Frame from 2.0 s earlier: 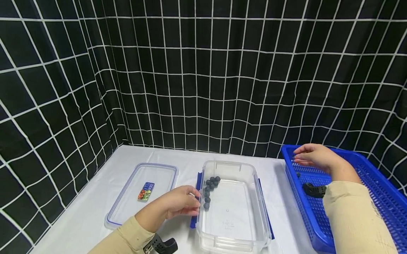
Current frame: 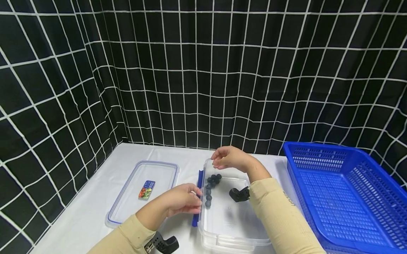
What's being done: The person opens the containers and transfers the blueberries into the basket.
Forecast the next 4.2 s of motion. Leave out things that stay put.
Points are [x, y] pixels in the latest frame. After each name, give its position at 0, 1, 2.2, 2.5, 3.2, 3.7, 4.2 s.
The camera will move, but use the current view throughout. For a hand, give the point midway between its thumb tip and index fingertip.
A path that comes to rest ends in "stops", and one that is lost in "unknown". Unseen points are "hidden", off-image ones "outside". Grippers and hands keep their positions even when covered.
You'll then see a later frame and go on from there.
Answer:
blueberry: [213, 185] [213, 185] [213, 186] [213, 189] [213, 192] [210, 182] [217, 167]
right hand: [221, 159] [223, 173] [224, 181] [223, 183] [224, 186] [221, 177] [225, 164]

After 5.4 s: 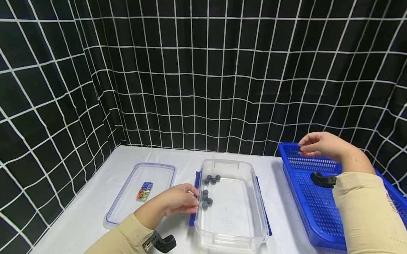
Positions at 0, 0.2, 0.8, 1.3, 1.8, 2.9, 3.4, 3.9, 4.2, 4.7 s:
blueberry: [300, 152] [312, 159] [314, 173] [317, 176] [317, 174] [301, 169] stops
right hand: [300, 146] [310, 156] [312, 168] [315, 172] [315, 171] [300, 151] [265, 151] [236, 171] [224, 181] [218, 183]

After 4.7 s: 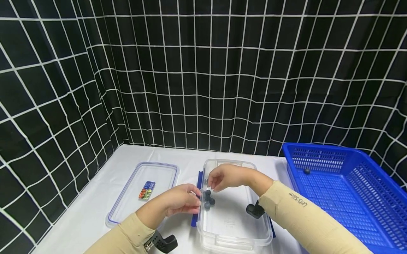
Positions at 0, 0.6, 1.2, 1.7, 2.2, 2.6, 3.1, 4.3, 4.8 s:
blueberry: [212, 202] [212, 202] [212, 202] [212, 202] [212, 202] [213, 202] [213, 204] [215, 186] [232, 174]
right hand: [221, 184] [219, 187] [219, 190] [221, 192] [222, 193] [222, 194] [222, 197] [223, 181] [239, 170]

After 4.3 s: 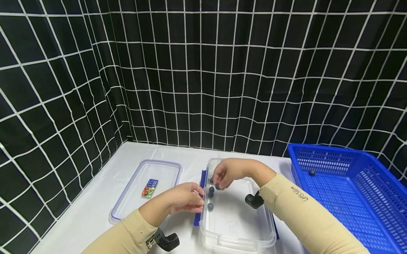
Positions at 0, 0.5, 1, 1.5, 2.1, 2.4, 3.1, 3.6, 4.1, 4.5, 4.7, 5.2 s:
blueberry: [218, 186] [236, 174] [272, 160] [303, 161] [324, 169] [323, 171] hidden hidden hidden hidden hidden hidden
right hand: [227, 181] [243, 171] [275, 159] [303, 158] [322, 166] [322, 168] [321, 162] [293, 154] [257, 158] [235, 166] [227, 169] [224, 181]

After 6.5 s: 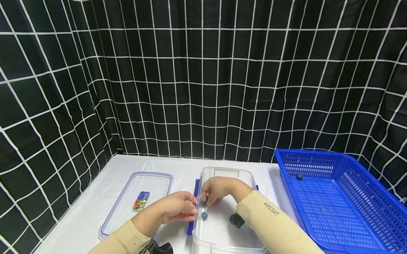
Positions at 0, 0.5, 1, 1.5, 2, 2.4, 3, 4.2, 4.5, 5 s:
blueberry: [205, 204] [206, 201] [207, 200] [206, 202] [207, 199] [206, 191] [233, 166] [309, 172] [315, 177] [319, 183]
right hand: [217, 196] [217, 194] [217, 196] [217, 197] [218, 193] [219, 186] [240, 165] [306, 168] [311, 174] [316, 179]

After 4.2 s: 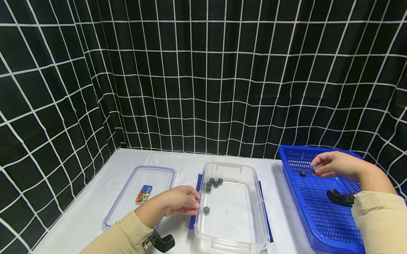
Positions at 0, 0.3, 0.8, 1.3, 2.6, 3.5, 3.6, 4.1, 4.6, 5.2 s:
blueberry: [313, 169] [319, 175] [323, 180] [308, 194] hidden hidden hidden hidden hidden hidden
right hand: [310, 166] [315, 171] [320, 177] [321, 176] [260, 160] [218, 181] [217, 184] [216, 194] [217, 199] [217, 201]

